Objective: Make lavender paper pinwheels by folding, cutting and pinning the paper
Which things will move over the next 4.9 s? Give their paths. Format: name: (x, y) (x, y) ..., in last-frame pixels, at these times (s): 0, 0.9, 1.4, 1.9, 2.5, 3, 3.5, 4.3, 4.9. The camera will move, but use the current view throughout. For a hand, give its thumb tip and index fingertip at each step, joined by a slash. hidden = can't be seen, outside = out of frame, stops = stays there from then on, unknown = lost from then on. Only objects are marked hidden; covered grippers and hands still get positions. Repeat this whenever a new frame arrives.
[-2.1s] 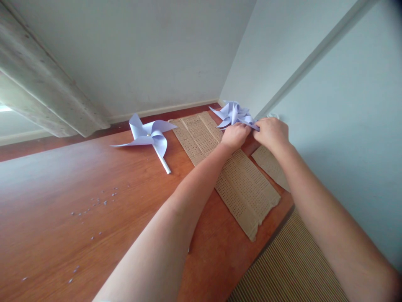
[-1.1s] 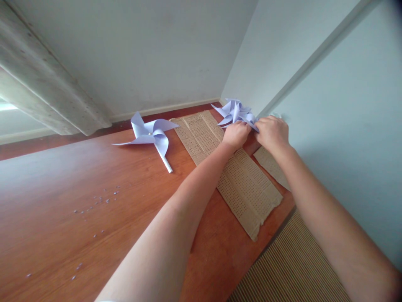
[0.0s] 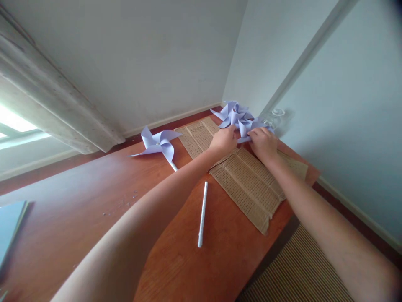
lavender paper pinwheel head: (246, 126) (250, 127) (249, 127) (249, 127) (250, 124) (259, 125) (224, 170) (219, 189) (215, 199)
left hand: (233, 136)/(238, 132) (240, 129)/(241, 128) (237, 129)/(241, 125) (234, 129)/(239, 124) (231, 132)/(237, 130) (241, 132)/(241, 122) (222, 177)/(222, 166) unknown
right hand: (251, 137)/(248, 138) (251, 141)/(248, 139) (252, 141)/(249, 137) (253, 140)/(250, 138) (260, 134)/(256, 129) (263, 128)/(263, 132) (229, 173)/(224, 164) (224, 196)/(219, 192) (221, 210)/(217, 203)

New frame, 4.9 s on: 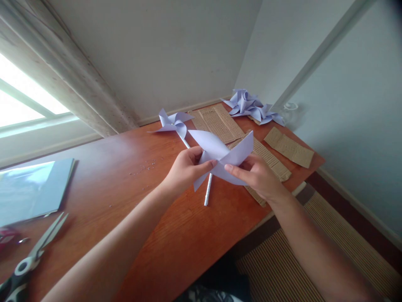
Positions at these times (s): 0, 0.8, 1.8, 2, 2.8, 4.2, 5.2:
lavender paper pinwheel head: (220, 160) (200, 180) (189, 178) (189, 176) (189, 177) (181, 174) (171, 184)
small metal pin: hidden hidden hidden hidden hidden (206, 261) (176, 223)
left hand: (220, 165)/(215, 161) (200, 178)/(198, 170) (189, 182)/(192, 177) (183, 178)/(192, 174) (196, 182)/(190, 176) (182, 174)/(177, 172) (173, 186)/(170, 184)
right hand: (224, 167)/(221, 165) (200, 181)/(199, 179) (198, 178)/(194, 179) (201, 176)/(197, 176) (197, 179)/(198, 179) (216, 260)/(212, 242) (174, 227)/(176, 222)

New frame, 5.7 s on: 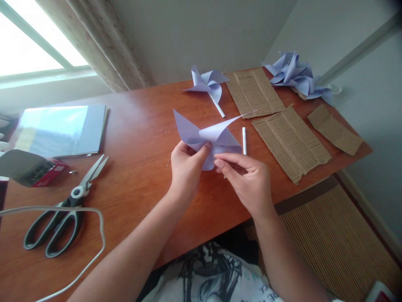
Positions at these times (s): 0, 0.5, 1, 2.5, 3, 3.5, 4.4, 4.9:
small metal pin: (216, 158) (218, 151) (218, 156) (212, 163) (218, 161) (217, 168) (219, 161) (220, 147)
right hand: (217, 162)/(214, 157) (221, 156)/(216, 151) (218, 159)/(217, 158) (213, 165)/(213, 161) (216, 166)/(216, 159) (219, 168)/(216, 164) (218, 166)/(218, 164) (221, 150)/(220, 149)

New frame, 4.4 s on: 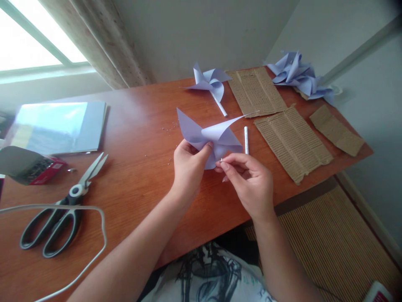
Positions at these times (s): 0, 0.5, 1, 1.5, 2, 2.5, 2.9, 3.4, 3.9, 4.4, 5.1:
lavender paper pinwheel head: (210, 142) (215, 142) (220, 144) stops
small metal pin: (222, 160) (224, 146) (225, 146) (228, 145) (227, 146) (228, 145) (227, 145) (229, 144) (229, 144) (225, 147) (227, 146)
left hand: (214, 143)/(208, 142) (221, 143)/(214, 141) (228, 144)/(220, 141) (228, 145)/(221, 140) (226, 145)/(219, 140) stops
right hand: (221, 165)/(221, 163) (224, 149)/(223, 148) (227, 149)/(226, 147) (229, 147)/(229, 147) (228, 148)/(228, 148) (230, 148)/(229, 148) (228, 147)/(229, 147) (231, 146)/(230, 147) (231, 147)/(239, 132) (226, 149)/(229, 140) (229, 149)/(229, 143)

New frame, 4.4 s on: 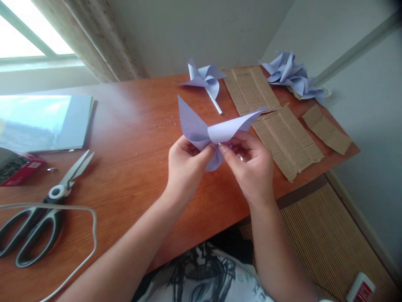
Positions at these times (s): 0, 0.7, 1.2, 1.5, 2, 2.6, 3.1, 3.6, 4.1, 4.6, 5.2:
small metal pin: (219, 144) (221, 144) (225, 141) (224, 141) (223, 141) (223, 141) (224, 140) (223, 142) (222, 144) (234, 138) (234, 139)
right hand: (220, 147)/(223, 138) (223, 147)/(223, 141) (226, 144)/(226, 142) (225, 144)/(225, 143) (224, 142)/(225, 142) (224, 142)/(225, 141) (226, 140)/(226, 140) (225, 142)/(224, 142) (223, 144)/(223, 143) (236, 138)/(235, 137) (238, 139)/(236, 137)

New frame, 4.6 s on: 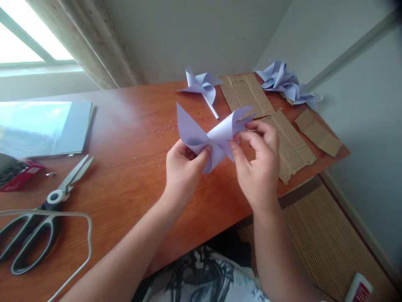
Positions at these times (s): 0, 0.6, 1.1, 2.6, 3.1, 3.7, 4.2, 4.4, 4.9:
small metal pin: (229, 143) (230, 144) (216, 147) (222, 148) (220, 147) (223, 146) (228, 145) (225, 147) (223, 147)
left hand: (214, 148)/(208, 144) (211, 147)/(205, 145) (213, 149)/(207, 144) (214, 149)/(209, 147) (215, 149)/(211, 148) (221, 151)/(216, 146) (218, 151)/(215, 146) (217, 150)/(213, 145) (220, 152)/(217, 146)
right hand: (231, 143)/(231, 141) (234, 143)/(231, 142) (216, 147)/(217, 145) (221, 146)/(219, 141) (219, 146)/(220, 140) (221, 143)/(216, 139) (227, 144)/(219, 140) (226, 145)/(219, 140) (221, 146)/(216, 139)

